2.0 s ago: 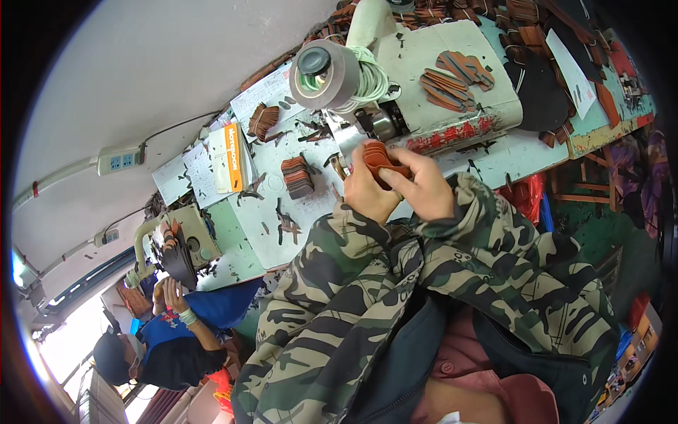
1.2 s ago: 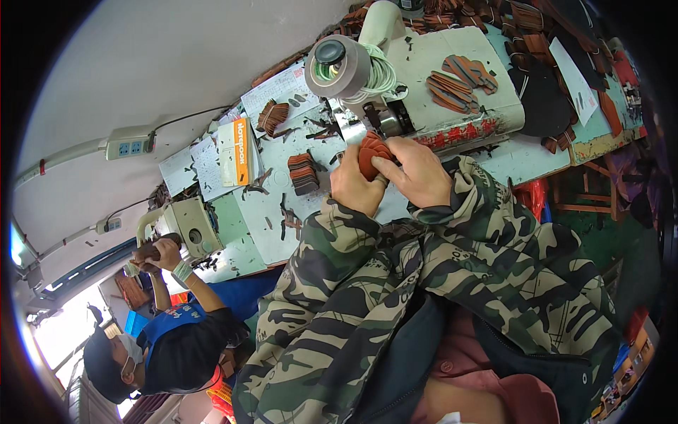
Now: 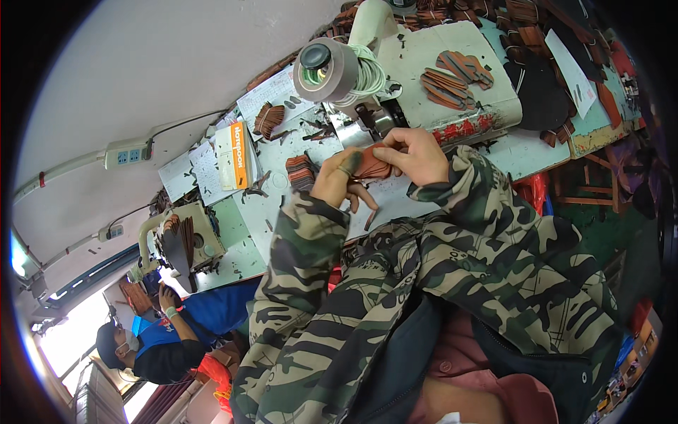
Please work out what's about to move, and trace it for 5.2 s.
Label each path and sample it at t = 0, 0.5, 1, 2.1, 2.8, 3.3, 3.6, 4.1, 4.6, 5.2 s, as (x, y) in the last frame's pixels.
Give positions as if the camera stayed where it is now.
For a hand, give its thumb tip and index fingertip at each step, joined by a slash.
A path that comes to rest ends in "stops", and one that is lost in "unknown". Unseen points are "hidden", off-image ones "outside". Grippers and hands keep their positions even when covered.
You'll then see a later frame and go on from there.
small stack of orange-brown leather pieces: (371, 164) (350, 151) (369, 147) (396, 141) (395, 143) (400, 123) (443, 86) hidden hidden hidden
left hand: (354, 153)/(372, 155) (342, 137)/(353, 142) (356, 137)/(366, 142) (344, 141)/(353, 145) (344, 145)/(350, 148) (359, 136)/(366, 145) (309, 166)/(308, 166) (294, 206)/(281, 183) (286, 204)/(280, 188) (273, 212)/(273, 214)
right hand: (377, 154)/(383, 152) (394, 132)/(393, 124) (393, 133)/(387, 120) (403, 144)/(395, 124) (399, 147)/(394, 136) (401, 131)/(395, 109) (452, 97)/(455, 72) (334, 225)/(330, 212) (299, 198)/(294, 183) (279, 222)/(279, 207)

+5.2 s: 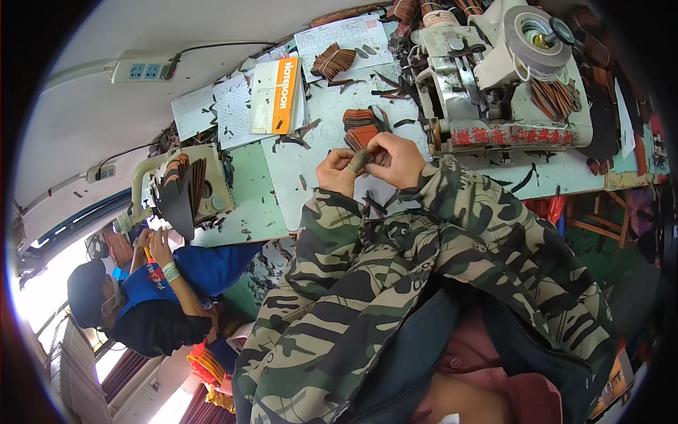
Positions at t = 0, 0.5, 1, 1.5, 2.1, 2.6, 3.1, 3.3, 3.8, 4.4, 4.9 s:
small stack of orange-brown leather pieces: (363, 157) (413, 157) (525, 147) (535, 130) (506, 127) (498, 108) (498, 113) (522, 117) (533, 109) (534, 119) (515, 136)
left hand: (360, 154)/(356, 157) (405, 165)/(402, 156) (529, 164)/(514, 127) (518, 135)/(521, 116) (503, 111)/(501, 122) (492, 90)/(491, 103) (488, 96)/(489, 110) (503, 96)/(501, 109) (496, 93)/(495, 106) (407, 131)/(396, 119) (520, 146)/(508, 122)
right hand: (368, 168)/(373, 149) (461, 150)/(453, 149) (534, 155)/(524, 143) (542, 137)/(546, 111) (517, 123)/(513, 132) (538, 108)/(536, 98) (548, 120)/(545, 114) (540, 118)/(536, 108) (543, 106)/(540, 94) (544, 124)/(534, 114) (525, 151)/(521, 137)

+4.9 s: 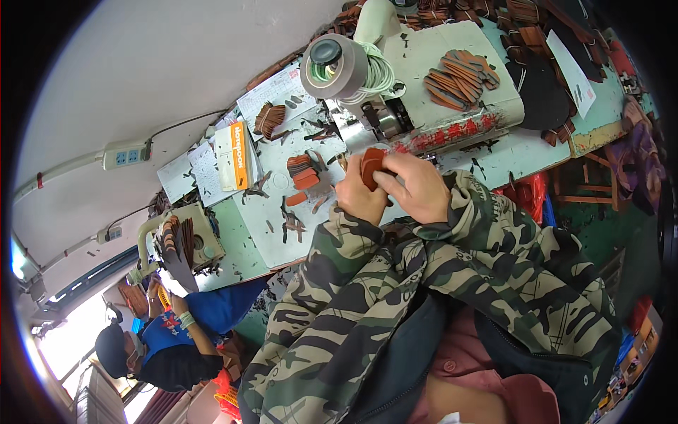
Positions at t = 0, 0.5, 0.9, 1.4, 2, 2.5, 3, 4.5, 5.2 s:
small stack of orange-brown leather pieces: (373, 166) (375, 169) (379, 161) (378, 146) (379, 147) (377, 142) (398, 130) hidden hidden
fanned pile of brown and grey leather pieces: (459, 79) (459, 79) (459, 79) (459, 79) (459, 79) (459, 79) (459, 79) (446, 78) (487, 77)
left hand: (386, 171)/(366, 155) (385, 178)/(372, 151) (378, 164)/(383, 151) (369, 130)/(378, 139) (360, 134)/(370, 142) (349, 131)/(356, 139) (356, 136)/(362, 137) (444, 101)/(429, 62) (514, 90)/(466, 37)
right hand: (376, 180)/(381, 164) (380, 178)/(376, 163) (386, 152)/(384, 149) (397, 131)/(396, 122) (405, 139)/(396, 125) (397, 137)/(391, 129) (406, 127)/(402, 116) (451, 100)/(459, 58) (495, 91)/(485, 77)

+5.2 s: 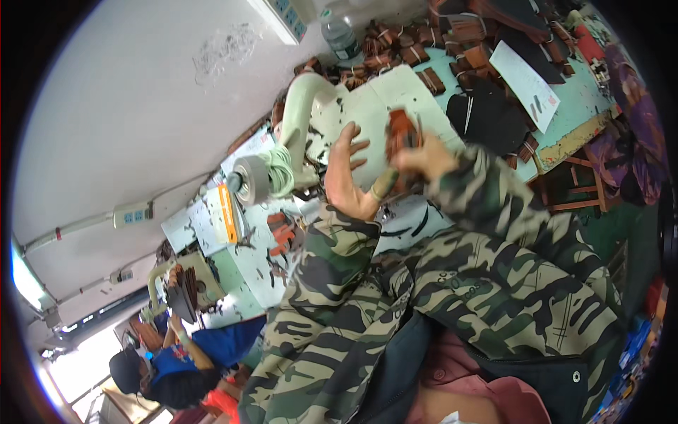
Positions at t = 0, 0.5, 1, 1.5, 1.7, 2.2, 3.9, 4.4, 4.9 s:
fanned pile of brown and grey leather pieces: (403, 138) (401, 265) (353, 282) (297, 295) (290, 278) (358, 291) (529, 307) hidden hidden
left hand: (394, 168)/(348, 124) (414, 271)/(395, 237) (360, 285)/(359, 263) (281, 279)/(281, 274) (255, 247)/(250, 242) (275, 244)/(272, 240) (511, 319)/(520, 307) (321, 293)/(318, 286) (261, 271)/(259, 268)
right hand: (394, 162)/(388, 147) (402, 296)/(385, 271) (351, 314)/(345, 298) (293, 310)/(294, 297) (282, 292)/(285, 275) (345, 311)/(348, 296) (516, 317)/(518, 310) (406, 307)/(405, 292) (266, 248)/(254, 230)

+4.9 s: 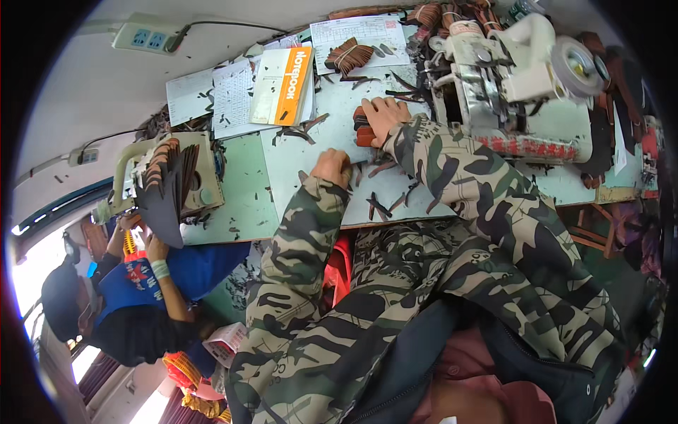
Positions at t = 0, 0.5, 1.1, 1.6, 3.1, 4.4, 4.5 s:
thick stack of orange and dark leather pieces: (366, 127) (373, 139) (392, 114) (387, 139) (397, 113) outside outside
left hand: (347, 168)/(347, 162) (358, 120)/(356, 109) (376, 104)/(379, 97) (365, 108)/(365, 105) (394, 94)/(394, 106) outside outside
right hand: (373, 137)/(367, 104) (371, 133)/(374, 122) (383, 105)/(382, 94) (383, 141)/(374, 115) (423, 96)/(420, 95) outside outside

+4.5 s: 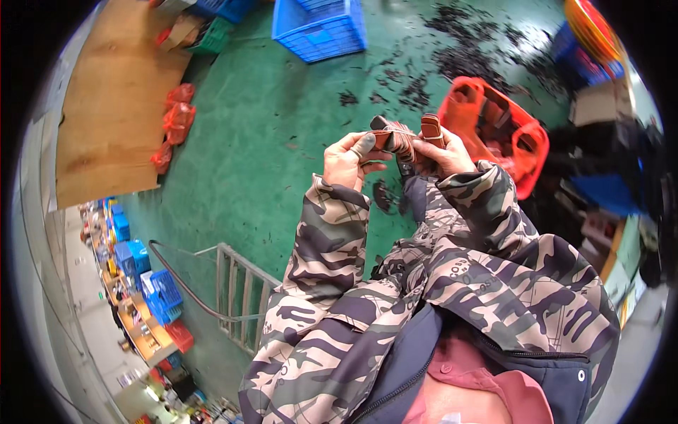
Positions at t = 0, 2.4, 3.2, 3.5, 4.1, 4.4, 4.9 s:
thick stack of orange and dark leather pieces: (400, 139) outside hidden hidden hidden hidden hidden
left hand: (369, 133)/(377, 133) outside unknown
right hand: (418, 139)/(418, 135) outside unknown

